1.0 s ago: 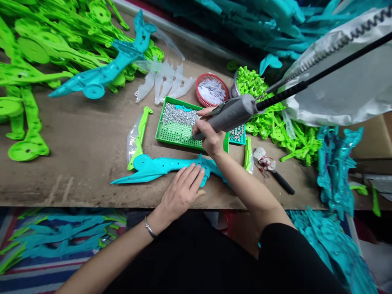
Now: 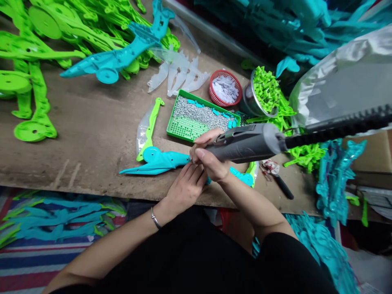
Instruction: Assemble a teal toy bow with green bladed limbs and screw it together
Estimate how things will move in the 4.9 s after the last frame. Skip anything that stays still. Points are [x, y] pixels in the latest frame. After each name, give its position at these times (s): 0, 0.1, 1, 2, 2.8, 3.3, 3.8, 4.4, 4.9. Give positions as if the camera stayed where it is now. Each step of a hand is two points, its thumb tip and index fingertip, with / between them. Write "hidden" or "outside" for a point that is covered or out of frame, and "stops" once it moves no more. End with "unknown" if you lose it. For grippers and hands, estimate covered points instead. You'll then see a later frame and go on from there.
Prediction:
teal toy bow with green bladed limbs: [187, 161] [185, 161] [206, 162] [175, 161] [179, 160] [177, 161] [178, 160] [205, 161] [205, 161]
grey electric screwdriver: [240, 141] [238, 145] [240, 112] [225, 137] [230, 131] [220, 138] [229, 123] [236, 111] [248, 108]

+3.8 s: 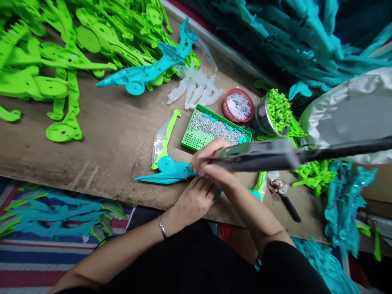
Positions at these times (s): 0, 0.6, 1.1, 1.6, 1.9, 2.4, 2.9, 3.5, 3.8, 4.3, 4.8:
teal toy bow with green bladed limbs: [189, 171] [216, 174] [215, 174] [183, 173] [181, 175] [214, 178] [220, 179] [253, 176] [260, 177] [255, 175] [240, 184]
grey electric screwdriver: [252, 147] [257, 134] [271, 135] [230, 139] [199, 142] [305, 162] [302, 161] [311, 149] stops
left hand: [214, 195]/[217, 184] [217, 195]/[221, 180] [217, 197]/[221, 180] [212, 195]/[218, 185] [213, 195]/[218, 185] [213, 197]/[221, 181] [216, 196]/[226, 185] [253, 191]/[254, 173] [251, 194]/[267, 176] [194, 158]/[206, 149] [192, 182]/[198, 162]

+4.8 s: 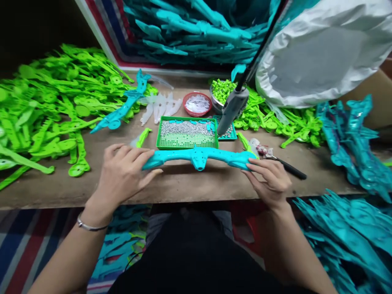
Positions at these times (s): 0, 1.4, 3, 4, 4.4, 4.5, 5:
teal toy bow with green bladed limbs: [198, 157] [196, 169] hidden [151, 176] [146, 181] [146, 182] [178, 166]
left hand: [159, 167]/[157, 151] [197, 175]/[200, 166] [218, 198]/[220, 196] [120, 184]/[134, 182] [123, 186]/[133, 187] [125, 187]/[134, 188] [130, 183]/[137, 183]
right hand: [245, 169]/[246, 166] [273, 175]/[278, 159] unknown

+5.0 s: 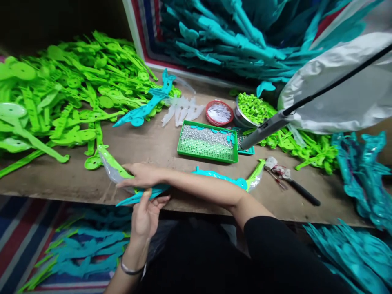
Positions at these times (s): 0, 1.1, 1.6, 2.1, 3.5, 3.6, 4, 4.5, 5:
teal toy bow with green bladed limbs: [199, 174] [201, 175] [205, 175] [206, 175] [214, 177] [214, 177] [213, 176] stops
left hand: [151, 186]/[156, 186] [207, 189]/[209, 175] [212, 180]/[209, 162] [212, 180]/[210, 160] [213, 184]/[219, 179] [213, 183]/[219, 178] [213, 184]/[215, 168] [213, 182]/[216, 166] [213, 183]/[217, 163]
right hand: [113, 190]/[119, 178] [217, 108]/[216, 110] unknown

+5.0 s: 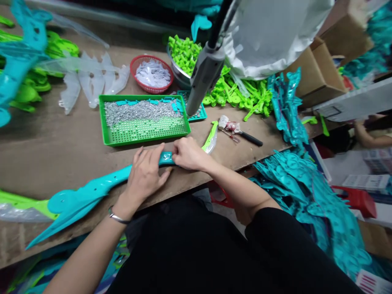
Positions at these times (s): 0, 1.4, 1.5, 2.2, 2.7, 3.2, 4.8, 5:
teal toy bow with green bladed limbs: [163, 159] [153, 204] [152, 208] [165, 217] [164, 215] [174, 212] [130, 184] [130, 171]
hammer with cloth-wrapped head: [239, 131] [260, 113] [258, 118] [242, 184] [253, 165] [133, 183] [234, 119] [240, 123]
right hand: [176, 155]/[174, 158] [260, 129]/[258, 125] [255, 135]/[255, 134] [248, 193]/[241, 182] [251, 178]/[247, 167] [144, 194]/[129, 188] [233, 108]/[234, 114] [268, 100]/[264, 96]

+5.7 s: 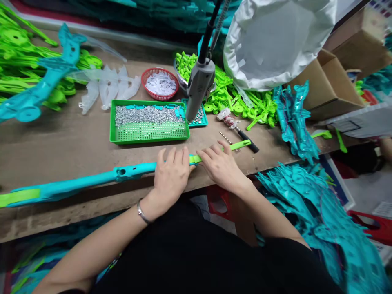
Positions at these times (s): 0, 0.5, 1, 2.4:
teal toy bow with green bladed limbs: [122, 173] [128, 169] [154, 158] [137, 180]
left hand: [192, 166]/[188, 150] [194, 163]/[191, 150] [18, 198]/[22, 176] [75, 213]/[72, 200]
right hand: [202, 159]/[198, 153] [204, 156]/[200, 152] [192, 153]/[179, 130] [141, 242]/[135, 247]

